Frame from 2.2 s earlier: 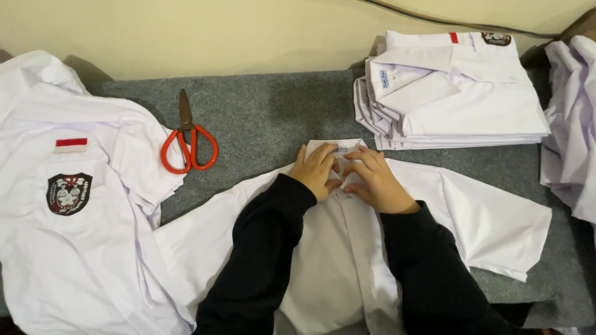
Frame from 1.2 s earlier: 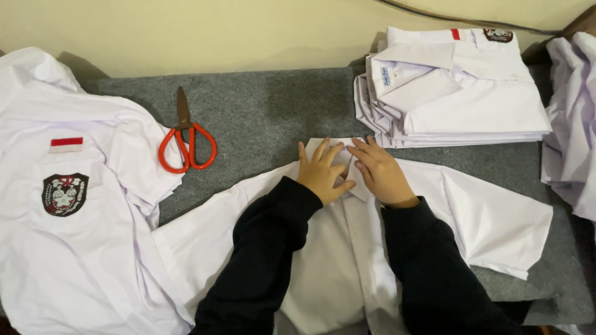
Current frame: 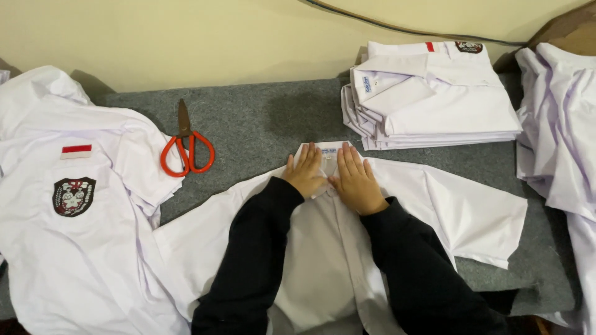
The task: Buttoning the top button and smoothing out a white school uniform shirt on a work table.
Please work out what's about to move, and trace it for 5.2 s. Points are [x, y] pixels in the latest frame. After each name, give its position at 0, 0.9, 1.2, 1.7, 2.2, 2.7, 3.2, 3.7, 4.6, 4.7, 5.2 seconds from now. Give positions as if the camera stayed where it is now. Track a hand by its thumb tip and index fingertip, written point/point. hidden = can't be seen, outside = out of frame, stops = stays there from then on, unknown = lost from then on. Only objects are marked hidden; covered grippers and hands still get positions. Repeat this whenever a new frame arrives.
left hand: [326, 180]/[320, 149] [325, 179]/[320, 170] [321, 173]/[314, 169] [311, 158]/[308, 156] [312, 165]/[307, 156] [310, 158]/[308, 157] [313, 155]/[305, 153] [304, 149]/[302, 138] [323, 180]/[314, 150] [332, 182]/[325, 156] [344, 191]/[327, 159]
right hand: [329, 177]/[340, 151] [326, 174]/[339, 148] [324, 175]/[339, 148] [329, 177]/[328, 165] [324, 175]/[330, 178] [319, 177]/[330, 180] [318, 179]/[330, 174] [318, 178]/[330, 171] [328, 174]/[340, 147] [332, 175]/[341, 146] [341, 164]/[348, 146]

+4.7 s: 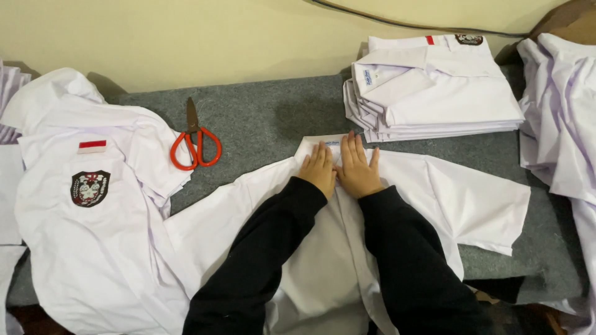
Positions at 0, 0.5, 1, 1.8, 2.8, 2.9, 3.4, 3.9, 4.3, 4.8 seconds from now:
white short-sleeved school uniform shirt: [337, 241] [339, 238] [338, 240] [343, 241] [350, 200] [344, 195] [341, 211] [338, 207] [338, 202] [340, 200]
left hand: [336, 174]/[329, 148] [347, 182]/[331, 151] [339, 183]/[330, 151] [231, 213]/[226, 198] [114, 158]/[113, 162] [144, 135]/[138, 136] [347, 293]/[346, 267] [347, 265]/[339, 261] [336, 193]/[331, 188] [337, 194]/[334, 191]
right hand: [335, 166]/[344, 138] [344, 155]/[351, 137] [336, 160]/[347, 141] [440, 198]/[444, 183] [538, 123]/[544, 133] [511, 116]/[518, 120] [351, 213]/[361, 211] [341, 201]/[348, 197] [340, 194]/[346, 195] [347, 189]/[347, 189]

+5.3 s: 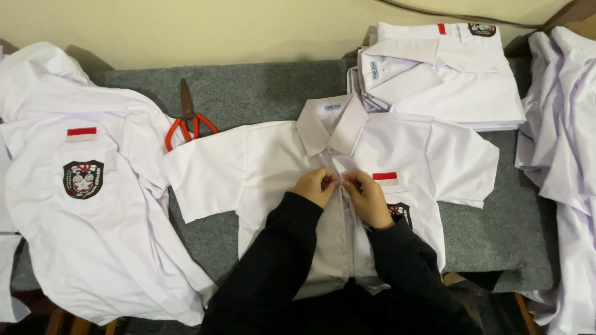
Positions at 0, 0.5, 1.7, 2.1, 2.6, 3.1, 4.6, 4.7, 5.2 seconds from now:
left hand: [337, 184]/[333, 180] [336, 184]/[334, 181] [336, 186]/[336, 181] [336, 184]/[336, 181] [335, 183]/[334, 182] [334, 183]/[330, 182] [330, 185]/[318, 187] stops
right hand: [344, 181]/[344, 179] [348, 184]/[340, 185] [344, 180]/[343, 180] [346, 184]/[340, 183] [337, 190]/[340, 183] [334, 190]/[338, 184] [336, 192]/[339, 184] [337, 191]/[338, 183] [340, 184]/[339, 184]

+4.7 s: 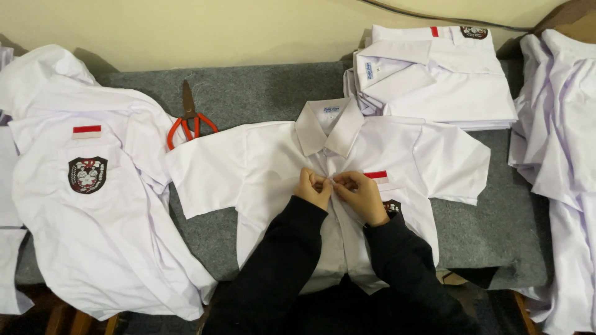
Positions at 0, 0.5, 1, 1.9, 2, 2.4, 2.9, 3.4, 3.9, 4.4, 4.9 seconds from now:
left hand: [327, 182]/[314, 183] [329, 184]/[317, 180] [317, 155]/[318, 152] [325, 125]/[322, 128] [324, 124]/[321, 125] [323, 127]/[321, 125] [326, 170]/[325, 167] [331, 161]/[329, 153] [331, 158]/[334, 164] [334, 167]/[336, 151] [347, 191]/[344, 165]
right hand: [333, 187]/[334, 179] [336, 180]/[335, 181] [340, 220]/[354, 215] [339, 250]/[352, 255] [342, 251]/[355, 256] [345, 255]/[358, 261] [341, 250]/[352, 238] [351, 250]/[355, 246] [339, 251]/[348, 251] [348, 256]/[343, 243] [377, 216]/[389, 190]

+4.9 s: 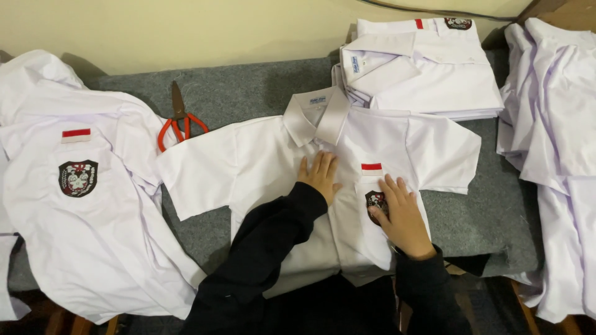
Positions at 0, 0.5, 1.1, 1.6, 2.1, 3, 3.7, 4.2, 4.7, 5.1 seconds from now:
left hand: [340, 185]/[336, 159] [345, 195]/[329, 148] [326, 198]/[322, 192] [332, 215]/[328, 210] [332, 215]/[327, 213] [331, 212]/[328, 212] stops
right hand: [370, 208]/[381, 182] [371, 208]/[386, 180] [337, 226]/[344, 223] [338, 217]/[343, 215] [337, 215]/[340, 212] [337, 215]/[337, 210] [341, 210]/[339, 212] [340, 211]/[339, 211] [337, 218]/[338, 210] [333, 220]/[336, 215]

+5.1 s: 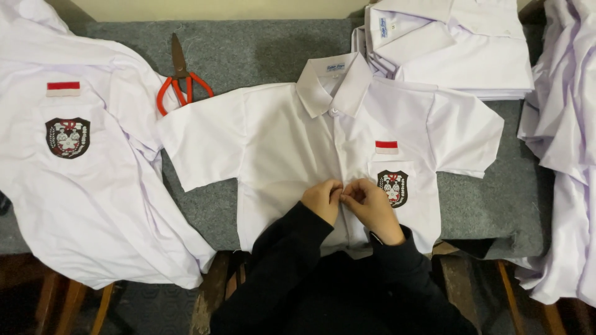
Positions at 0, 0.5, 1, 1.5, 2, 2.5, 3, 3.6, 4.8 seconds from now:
right hand: [342, 198]/[346, 194] [349, 197]/[355, 186] [350, 196]/[352, 189] [348, 196]/[347, 189] [350, 192]/[348, 188] [348, 191]/[347, 187] [340, 195]/[350, 188] [353, 194]/[357, 182] [353, 193]/[358, 185]

